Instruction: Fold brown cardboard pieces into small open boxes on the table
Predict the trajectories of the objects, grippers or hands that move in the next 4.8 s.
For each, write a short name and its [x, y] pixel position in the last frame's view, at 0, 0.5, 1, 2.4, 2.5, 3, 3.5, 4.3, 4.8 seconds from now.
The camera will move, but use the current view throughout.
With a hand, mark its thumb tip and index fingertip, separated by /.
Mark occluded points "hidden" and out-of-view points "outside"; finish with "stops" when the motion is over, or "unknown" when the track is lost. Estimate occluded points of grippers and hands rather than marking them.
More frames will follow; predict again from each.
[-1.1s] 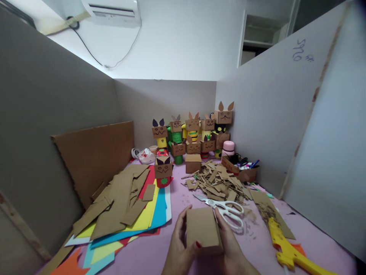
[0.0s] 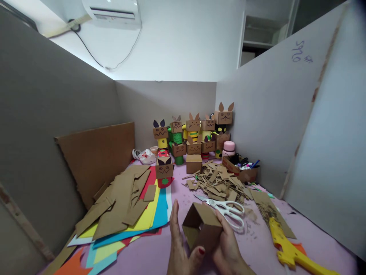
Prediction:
small open cardboard box: [202, 228] [199, 223] [192, 220] [198, 220] [196, 220] [193, 224] [198, 221] [196, 224] [185, 214]
left hand: [199, 246]/[177, 204] [198, 228]/[176, 202] [177, 212]/[178, 204] [180, 216]/[177, 202] [184, 217]/[176, 202] [177, 214]/[185, 206] [182, 216]/[179, 203] [194, 225]/[180, 203] [184, 213]/[166, 198]
right hand: [215, 209]/[205, 204] [224, 204]/[207, 201] [208, 214]/[200, 206] [209, 214]/[204, 203] [210, 215]/[204, 203] [208, 215]/[201, 206] [209, 216]/[205, 204] [213, 210]/[204, 204] [217, 208]/[209, 206]

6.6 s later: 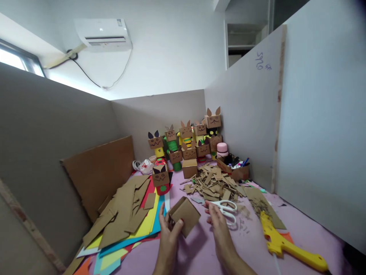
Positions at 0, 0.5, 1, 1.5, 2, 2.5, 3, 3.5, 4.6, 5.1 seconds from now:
small open cardboard box: [184, 216] [190, 229] [189, 231] [190, 233] [192, 217] [183, 211] [182, 215] stops
left hand: [180, 216]/[163, 203] [172, 216]/[172, 208] [170, 214]/[173, 205] [165, 213]/[171, 207] [191, 222]/[175, 208] [179, 218]/[171, 203] [192, 236]/[196, 243] outside unknown
right hand: [211, 204]/[205, 202] [202, 211]/[193, 206] [205, 210]/[194, 207] [201, 209]/[183, 221] [205, 211]/[204, 204] [194, 213]/[191, 205] [197, 229]/[197, 210] outside/[186, 271] outside outside

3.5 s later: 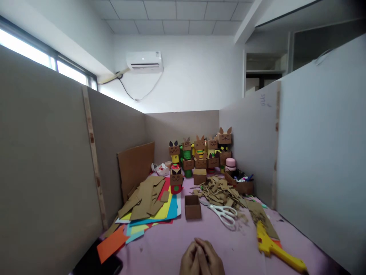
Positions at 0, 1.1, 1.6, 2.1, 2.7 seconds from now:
right hand: [199, 247]/[192, 242] [203, 245]/[197, 242] [201, 247]/[200, 251] [205, 243]/[204, 251] [200, 248]/[196, 251]

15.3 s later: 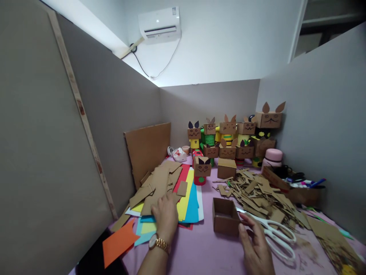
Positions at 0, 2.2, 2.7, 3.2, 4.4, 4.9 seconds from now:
long wide cardboard sheet: [157, 189] [158, 186] [161, 185] [158, 182] [162, 181] [161, 181]
left hand: [172, 204]/[172, 193] [174, 203]/[172, 192] [166, 203]/[162, 192] [155, 199]/[156, 185] [163, 196]/[158, 187] [171, 188]/[170, 184]

